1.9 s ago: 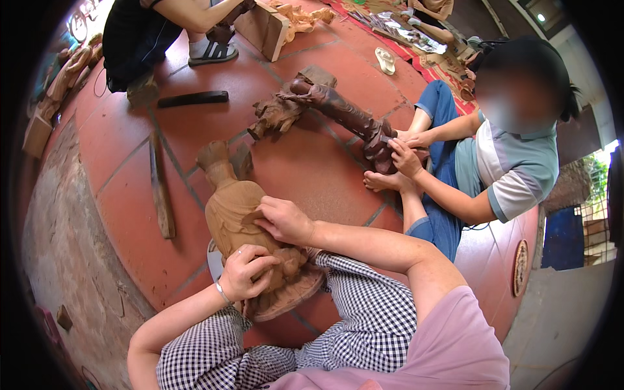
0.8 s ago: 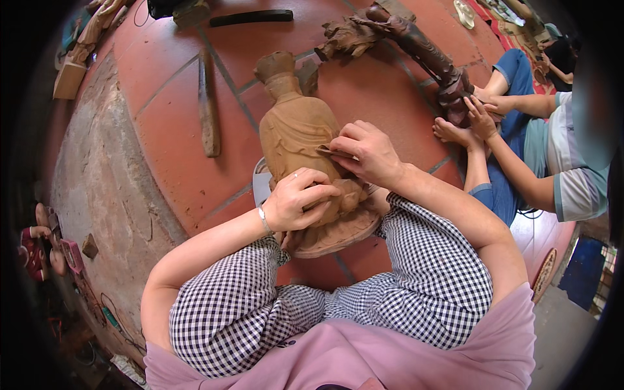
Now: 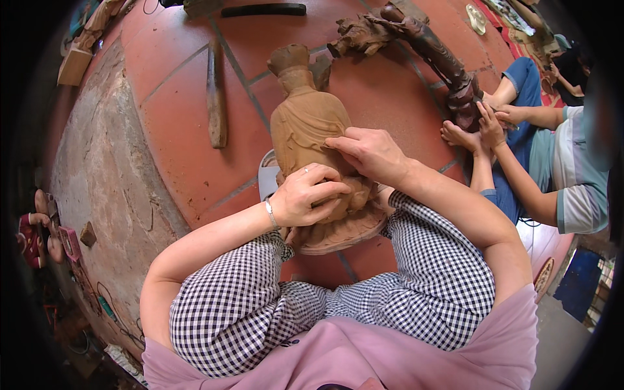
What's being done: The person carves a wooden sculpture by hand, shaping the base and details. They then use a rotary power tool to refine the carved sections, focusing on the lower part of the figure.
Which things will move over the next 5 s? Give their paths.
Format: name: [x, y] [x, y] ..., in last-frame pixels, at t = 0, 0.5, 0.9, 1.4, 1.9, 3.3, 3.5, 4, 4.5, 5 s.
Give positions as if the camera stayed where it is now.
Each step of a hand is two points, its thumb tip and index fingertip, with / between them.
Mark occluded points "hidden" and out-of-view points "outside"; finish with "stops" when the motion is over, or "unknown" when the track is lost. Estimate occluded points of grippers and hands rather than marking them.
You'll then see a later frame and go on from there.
small flat brown scraper: [327, 146] [320, 153] [322, 153] [363, 148] [303, 149] [331, 173] [329, 170] [344, 166] [337, 161] [333, 159]
left hand: [332, 200]/[344, 190] [331, 200]/[344, 190] [331, 200]/[345, 191] [325, 186]/[333, 176] [310, 145]/[312, 134] [325, 166]/[335, 154] [324, 161]/[324, 158] [344, 157]/[335, 152] [327, 148]/[327, 147] [318, 158]/[318, 156]
right hand: [346, 152]/[333, 142] [340, 164]/[325, 148] [343, 162]/[328, 150] [374, 154]/[368, 148] [366, 165]/[360, 138] [366, 176]/[357, 158] [366, 176]/[356, 158] [362, 174]/[352, 155] [359, 178]/[351, 154] [358, 192]/[353, 155]

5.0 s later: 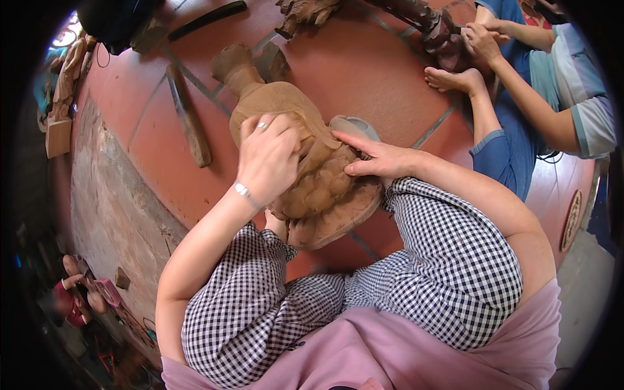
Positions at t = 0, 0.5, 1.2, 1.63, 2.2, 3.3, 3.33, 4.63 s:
small flat brown scraper: [305, 147] [295, 155] [301, 153] [280, 154] [307, 131] [258, 158] [247, 161] [290, 147]
left hand: [290, 150]/[288, 149] [284, 151]/[283, 149] [291, 144]/[290, 141] [274, 147]/[269, 146] [298, 128]/[290, 130] [250, 151]/[245, 154] [240, 154]/[234, 157] [277, 146]/[275, 146]
right hand: [344, 173]/[333, 133] [340, 187]/[337, 131] [340, 186]/[336, 130] [338, 188]/[336, 131] [340, 187]/[334, 129] [343, 186]/[339, 130] [342, 187]/[338, 130] [343, 181]/[336, 128]

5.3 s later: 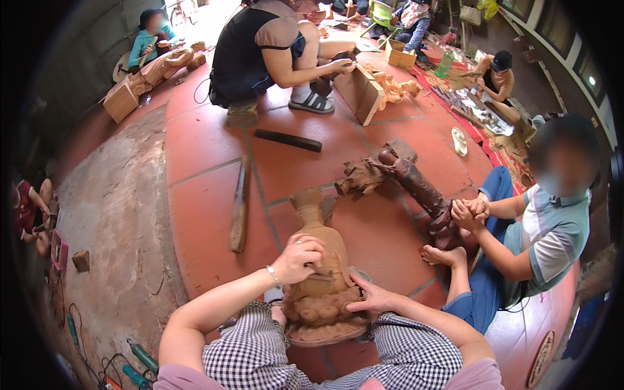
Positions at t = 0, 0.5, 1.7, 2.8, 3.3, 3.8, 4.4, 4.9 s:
small flat brown scraper: [320, 276] [320, 271] [334, 250] [325, 259] [317, 260] [318, 259] [301, 249] [303, 250]
left hand: [314, 266]/[314, 266] [314, 262]/[312, 263] [335, 255]/[331, 255] [327, 258]/[319, 260] [315, 260]/[311, 263] [318, 260]/[310, 262] [305, 246]/[294, 251] [296, 249]/[294, 249]
right hand: [346, 309]/[352, 274] [351, 306]/[350, 272] [361, 295]/[359, 269] [357, 307]/[357, 274] [351, 309]/[354, 278] [350, 310]/[353, 278] unknown

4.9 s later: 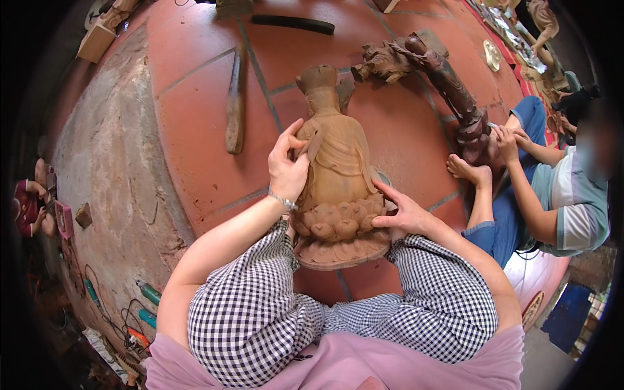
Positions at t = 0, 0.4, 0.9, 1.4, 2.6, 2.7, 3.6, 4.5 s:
small flat brown scraper: [315, 145] [296, 122] [302, 118] [316, 121] [353, 203] [363, 198] hidden hidden
left hand: [306, 145]/[303, 145] [292, 130]/[288, 132] [299, 128]/[294, 131] [308, 129]/[302, 132] [317, 214]/[331, 187] [304, 211]/[312, 179] [261, 159]/[256, 141] [155, 316]/[157, 320]

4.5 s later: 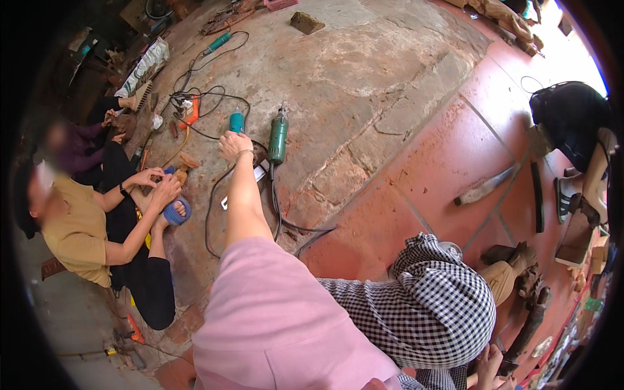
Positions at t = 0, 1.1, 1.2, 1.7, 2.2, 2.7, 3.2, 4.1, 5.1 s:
dark green rotary power tool: [278, 137] [280, 135] [283, 135] [313, 138] [524, 196] [557, 309] [519, 312] [505, 325] [495, 329]
left hand: [239, 133]/[232, 136] [291, 134]/[277, 130] [294, 136]/[280, 131] [319, 138]/[329, 132] [502, 195]/[515, 177] [563, 311]/[565, 303] [534, 279]/[532, 291] [522, 320]/[521, 317] [508, 332]/[502, 334]
right hand: [487, 345]/[485, 355] [483, 358]/[488, 346] [483, 357]/[487, 345] [480, 350]/[482, 353] [480, 349]/[486, 339] [534, 332]/[540, 322] [503, 341]/[522, 323] [518, 341]/[515, 325] [491, 342]/[508, 326]

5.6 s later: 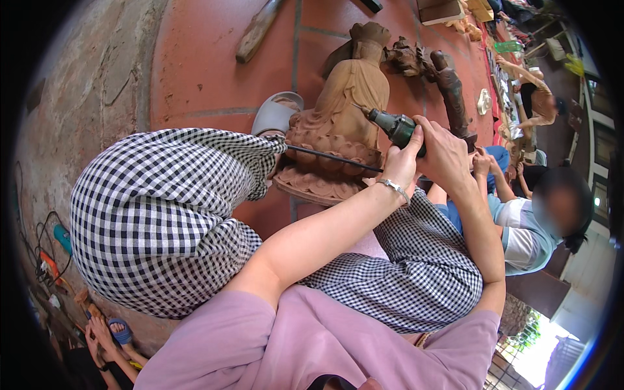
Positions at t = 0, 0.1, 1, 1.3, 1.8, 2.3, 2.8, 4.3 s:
dark green rotary power tool: [405, 133] [404, 133] [402, 134] [397, 138] [400, 131] [396, 139] stops
right hand: [414, 149]/[417, 120] [413, 149]/[416, 120] [412, 151]/[414, 121] [411, 156]/[409, 124] [409, 149]/[415, 120] [409, 157]/[410, 126] [411, 158]/[409, 126] [413, 157]/[404, 124]

